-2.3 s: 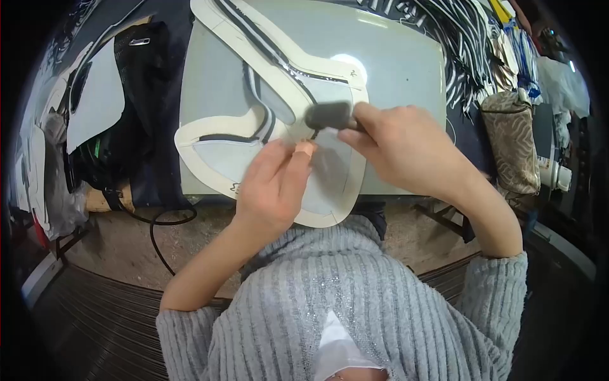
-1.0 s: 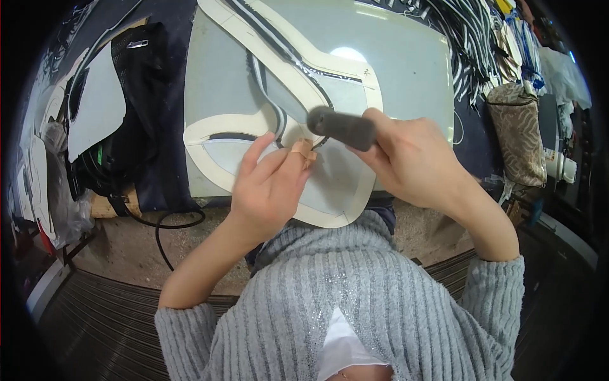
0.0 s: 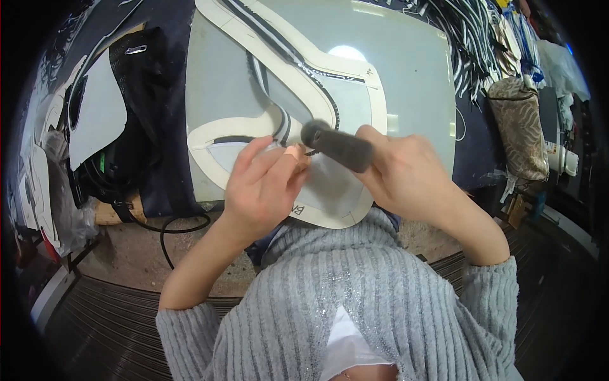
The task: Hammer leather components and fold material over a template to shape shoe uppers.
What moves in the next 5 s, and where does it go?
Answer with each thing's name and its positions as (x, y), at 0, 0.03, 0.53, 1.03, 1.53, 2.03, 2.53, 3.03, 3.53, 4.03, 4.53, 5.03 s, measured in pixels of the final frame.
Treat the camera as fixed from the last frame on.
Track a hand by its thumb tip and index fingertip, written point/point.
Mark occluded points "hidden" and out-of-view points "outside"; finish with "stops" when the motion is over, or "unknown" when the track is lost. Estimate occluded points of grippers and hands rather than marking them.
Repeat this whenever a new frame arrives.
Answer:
hammer with wooden handle: (341, 147) (336, 149) (404, 113) (373, 100) (361, 122) (357, 122) (367, 127) (369, 125) (358, 140) (356, 140) (345, 141) (342, 138)
cream cardboard shoe template: (314, 100) (313, 102) (342, 85) (348, 81) (353, 84) (353, 83) (350, 81) (352, 82) (353, 84) (355, 87) stops
grey leather shoe upper with striped trim: (350, 119) (350, 119) (365, 133) (362, 141) (377, 100) (379, 98) (380, 103) (381, 103) (381, 113) stops
left hand: (299, 170)/(300, 148) (299, 170)/(300, 147) (339, 166)/(318, 97) (338, 151)/(342, 110) (339, 152)/(342, 121) (336, 154)/(339, 128) (320, 132)/(342, 91) (322, 145)/(341, 133) (311, 135)/(330, 114) (303, 139)/(324, 127) (302, 139)/(324, 132) (300, 125)/(318, 118)
right hand: (343, 167)/(371, 160) (341, 166)/(369, 160) (396, 133)/(410, 134) (375, 118)/(397, 123) (372, 138)/(390, 140) (367, 138)/(387, 137) (365, 142)/(385, 144) (367, 138)/(388, 141) (358, 152)/(382, 155) (357, 151)/(381, 157) (347, 154)/(372, 159) (349, 147)/(370, 154)

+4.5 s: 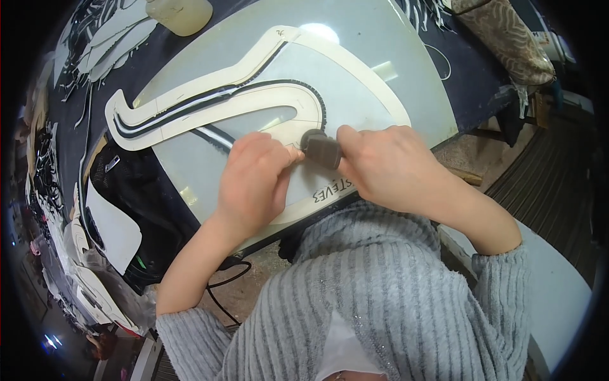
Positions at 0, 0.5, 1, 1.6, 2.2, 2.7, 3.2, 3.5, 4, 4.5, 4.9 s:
hammer with wooden handle: (324, 150) (318, 151) (317, 142) (314, 127) (319, 135) (321, 139) (306, 131) (323, 128) (265, 109) (270, 103) (271, 103)
cream cardboard shoe template: (301, 99) (303, 99) (302, 101) (297, 99) (298, 104) (302, 107) (296, 104) (288, 104) (234, 103) (246, 94) (247, 93)
grey leather shoe upper with striped trim: (346, 105) (348, 107) (346, 106) (340, 94) (338, 93) (341, 101) (334, 93) (333, 94) (316, 157) (329, 146) (332, 146)
left hand: (286, 166)/(297, 156) (276, 155)/(284, 146) (269, 147)/(265, 113) (266, 146)/(268, 108) (264, 135)/(275, 96) (281, 140)/(283, 108) (270, 142)/(277, 99) (266, 183)/(234, 158) (280, 178)/(237, 155) (285, 170)/(247, 144) (284, 169)/(252, 143)
right hand: (331, 163)/(359, 153) (328, 157)/(354, 150) (325, 159)/(354, 151) (324, 147)/(351, 142) (323, 155)/(353, 147) (327, 157)/(356, 151) (319, 148)/(347, 135) (331, 144)/(358, 135) (277, 124)/(307, 104) (282, 121)/(312, 103) (284, 120)/(313, 101)

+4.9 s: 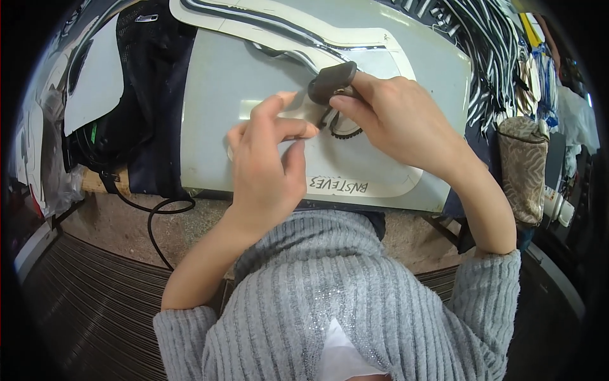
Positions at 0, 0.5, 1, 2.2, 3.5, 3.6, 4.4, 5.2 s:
hammer with wooden handle: (334, 83) (331, 103) (333, 128) (351, 124) (336, 135) (336, 131) (336, 113) (349, 139)
cream cardboard shoe template: (322, 59) (342, 77) (349, 82) (354, 84) (361, 94) (362, 93) (355, 85) (359, 95)
grey leather shoe upper with striped trim: (347, 154) (340, 156) (389, 94) (393, 97) (395, 103) (396, 102) (343, 166) (395, 111)
left hand: (295, 143)/(294, 100) (296, 152)/(310, 129) (307, 167)/(316, 145) (303, 171)/(313, 146) (294, 165)/(306, 143) (294, 165)/(306, 143) (294, 162)/(302, 145) (290, 160)/(298, 143)
right hand: (335, 105)/(364, 109) (340, 120)/(369, 116) (343, 142)/(378, 139) (348, 142)/(375, 139) (344, 150)/(368, 145) (343, 149)/(367, 144) (341, 138)/(367, 140) (342, 156)/(366, 153)

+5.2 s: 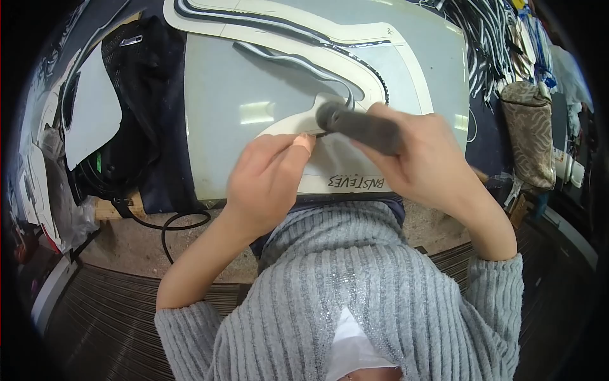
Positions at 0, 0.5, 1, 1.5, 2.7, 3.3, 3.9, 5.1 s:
hammer with wooden handle: (362, 128) (350, 141) (336, 144) (327, 147) (353, 115) (448, 70) (448, 79) (336, 111)
grey leather shoe upper with striped trim: (402, 93) (407, 101) (405, 104) (408, 105) (407, 101) (393, 114) (390, 119) (406, 89)
left hand: (305, 156)/(310, 138) (294, 156)/(286, 131) (294, 154)/(295, 134) (287, 158)/(286, 140) (301, 154)/(301, 134) (265, 117)/(257, 89) (288, 142)/(292, 111) (285, 146)/(283, 128)
right hand: (357, 145)/(381, 140) (354, 155)/(378, 149) (339, 154)/(367, 150) (336, 155)/(363, 149) (348, 132)/(366, 138) (442, 80)/(452, 81) (433, 92)/(439, 91) (329, 134)/(355, 130)

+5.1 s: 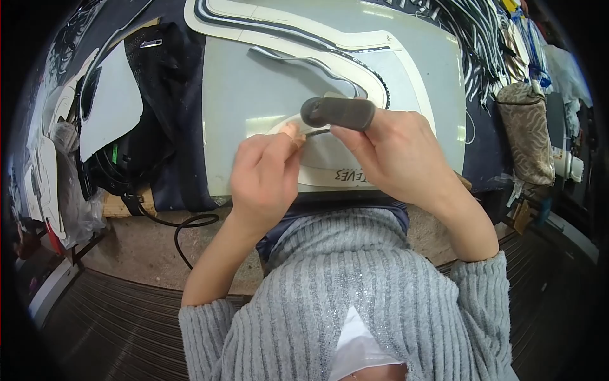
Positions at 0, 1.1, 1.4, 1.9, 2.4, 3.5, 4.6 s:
hammer with wooden handle: (341, 112) (346, 99) (341, 100) (345, 105) (335, 142) (327, 117) (308, 130)
grey leather shoe upper with striped trim: (404, 95) (404, 99) (403, 101) (406, 103) (407, 115) (402, 98) (397, 82)
left hand: (294, 148)/(293, 128) (299, 142)/(293, 108) (303, 138)/(292, 106) (299, 158)/(300, 132) (300, 157)/(305, 135) (288, 170)/(293, 150) (292, 168)/(273, 153)
right hand: (335, 132)/(358, 130) (341, 115)/(354, 123) (336, 116)/(353, 126) (340, 122)/(358, 131) (337, 151)/(367, 152) (324, 140)/(354, 135) (316, 149)/(329, 133)

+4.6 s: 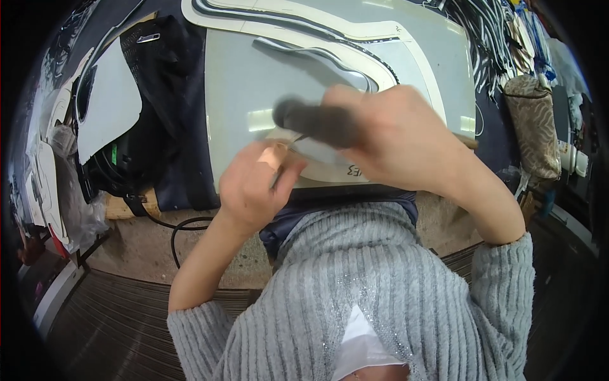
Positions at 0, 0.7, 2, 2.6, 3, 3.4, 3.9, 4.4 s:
hammer with wooden handle: (319, 122) (336, 125) (343, 116) (349, 118) (466, 102) (444, 114) (438, 113) (447, 115)
cream cardboard shoe template: (378, 73) (381, 82) (376, 79) (377, 79) (384, 84) stops
grey leather shoe upper with striped trim: (407, 72) (413, 93) (409, 95) (411, 94) (406, 121) (409, 118) hidden hidden
left hand: (302, 162)/(282, 146) (294, 154)/(298, 135) (289, 127)/(281, 92) (271, 137)/(263, 115) (287, 128)/(282, 93) (350, 124)/(351, 114) unknown
right hand: (328, 142)/(341, 124) (342, 142)/(370, 133) (346, 133)/(374, 135) (349, 136)/(376, 134) (456, 91)/(444, 111) (435, 103)/(427, 110) (430, 101)/(420, 104) (439, 104)/(431, 109)

